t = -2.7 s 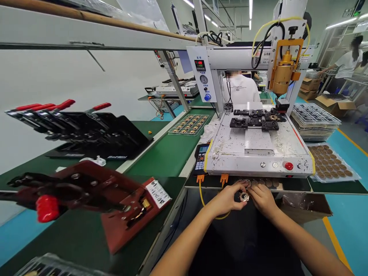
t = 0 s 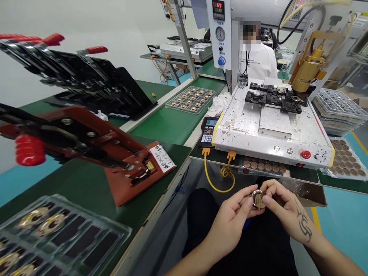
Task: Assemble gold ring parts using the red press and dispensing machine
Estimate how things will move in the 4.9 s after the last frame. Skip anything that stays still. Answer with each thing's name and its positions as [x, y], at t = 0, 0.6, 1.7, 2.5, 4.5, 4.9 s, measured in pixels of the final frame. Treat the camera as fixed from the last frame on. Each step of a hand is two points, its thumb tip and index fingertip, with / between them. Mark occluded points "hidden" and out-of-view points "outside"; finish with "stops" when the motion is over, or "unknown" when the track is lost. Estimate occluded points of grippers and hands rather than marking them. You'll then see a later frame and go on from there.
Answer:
gold ring part: [258, 199] [257, 199] [219, 190] [174, 164] [136, 177] [136, 177]
press lever with red handle: [30, 150] [30, 150] [30, 150] outside [20, 148] [20, 148]
left hand: [255, 199]/[259, 186] [256, 200]/[260, 187] [216, 196]/[216, 190] outside unknown
right hand: [265, 195]/[267, 204] [261, 194]/[264, 203] [229, 195]/[216, 186] [173, 172]/[169, 164] [159, 193]/[144, 181] [192, 201]/[187, 189]

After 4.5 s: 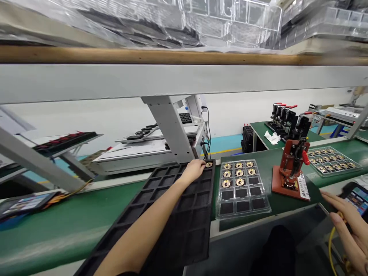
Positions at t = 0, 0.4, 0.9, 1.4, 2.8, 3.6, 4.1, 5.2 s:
gold ring part: [240, 182] [240, 180] [344, 227] outside hidden hidden hidden hidden
left hand: [211, 165]/[210, 165] [243, 183]/[238, 183] [339, 220]/[351, 232] outside unknown
right hand: [331, 214]/[321, 196] [349, 249]/[339, 231] [367, 258]/[359, 225] outside unknown

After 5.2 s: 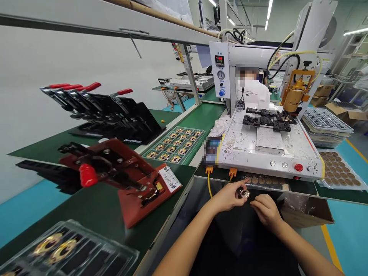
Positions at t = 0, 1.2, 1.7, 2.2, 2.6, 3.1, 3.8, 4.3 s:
gold ring part: [244, 193] [252, 209] [250, 210] [251, 213] [253, 213] [249, 206] [232, 207] [223, 181]
round brown disc: hidden [268, 208] [263, 209] [251, 213] [252, 214] hidden hidden hidden
press lever with red handle: [88, 175] [88, 175] [88, 175] [88, 175] [88, 175] [88, 175] [88, 175] [110, 173]
left hand: [245, 201]/[247, 193] [248, 208]/[252, 198] [245, 208]/[250, 199] [247, 213]/[252, 200] [251, 215]/[254, 202] [245, 213]/[244, 192] [233, 210]/[234, 210] [114, 161]/[91, 192]
right hand: [254, 204]/[250, 204] [269, 203]/[272, 211] [264, 202]/[269, 213] [254, 207]/[258, 217] [254, 208]/[258, 216] [252, 209]/[248, 210] [238, 217]/[227, 205] [221, 191]/[216, 180]

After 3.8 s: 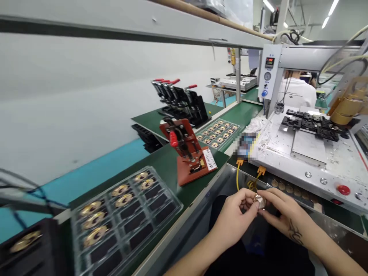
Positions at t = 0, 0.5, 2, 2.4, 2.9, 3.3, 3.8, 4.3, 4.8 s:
gold ring part: [195, 168] [195, 168] outside outside outside outside hidden hidden hidden
gold ring part: [259, 201] [255, 173] [203, 153] [197, 167] stops
gold ring part: [96, 236] [96, 236] [96, 236] [96, 236] [96, 236] [88, 241] [224, 189] [309, 174] outside
press lever with red handle: [174, 139] [182, 142] hidden [169, 116] [173, 139] [173, 139] [173, 139] [173, 139] hidden
left hand: [261, 203]/[261, 203] [192, 132]/[177, 149] outside outside outside [97, 241]/[80, 252] [214, 197]/[224, 192] [303, 170]/[319, 157] [339, 143]/[331, 138]
right hand: [264, 211]/[256, 196] [252, 182]/[250, 170] [192, 155]/[202, 157] [154, 117]/[154, 123] unknown

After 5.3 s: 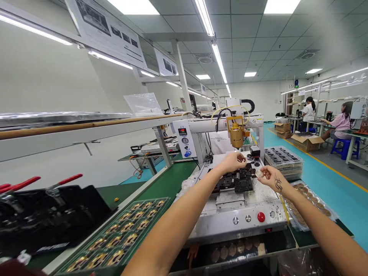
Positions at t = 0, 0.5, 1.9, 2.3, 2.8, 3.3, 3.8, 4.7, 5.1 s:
gold ring part: [241, 159] [200, 188] outside outside [248, 254] [230, 265] outside outside outside
gold ring part: [260, 174] [247, 170] [247, 164] stops
round brown disc: hidden hidden hidden hidden hidden [257, 257] outside outside outside
clear sheet of brown discs: [236, 249] [236, 249] [232, 259] [235, 257] [234, 252] stops
left hand: [246, 165]/[245, 163] [204, 193]/[207, 187] outside/[254, 275] outside [252, 263]/[254, 256] outside/[236, 261] outside outside outside
right hand: [256, 178]/[259, 173] [246, 174]/[249, 173] [259, 258]/[254, 251] [265, 270]/[254, 263] [277, 272]/[271, 271] [257, 256]/[254, 250] outside outside outside

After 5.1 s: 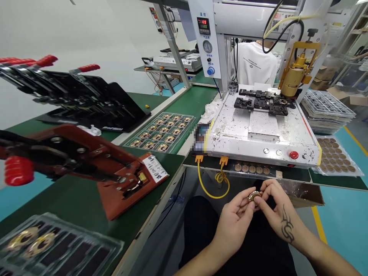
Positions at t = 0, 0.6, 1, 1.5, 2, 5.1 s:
gold ring part: [255, 197] [247, 193] [234, 194] [205, 170] [164, 167] [139, 185]
press lever with red handle: [19, 170] [19, 170] [19, 170] [53, 170] outside [116, 144]
left hand: [256, 202]/[257, 189] [251, 199]/[249, 194] [235, 198]/[237, 197] [50, 175]/[43, 205] outside [22, 254]/[10, 255]
right hand: [259, 196]/[264, 201] [249, 192]/[249, 193] [238, 205]/[226, 192] [205, 183]/[194, 172] [158, 176]/[154, 170] unknown

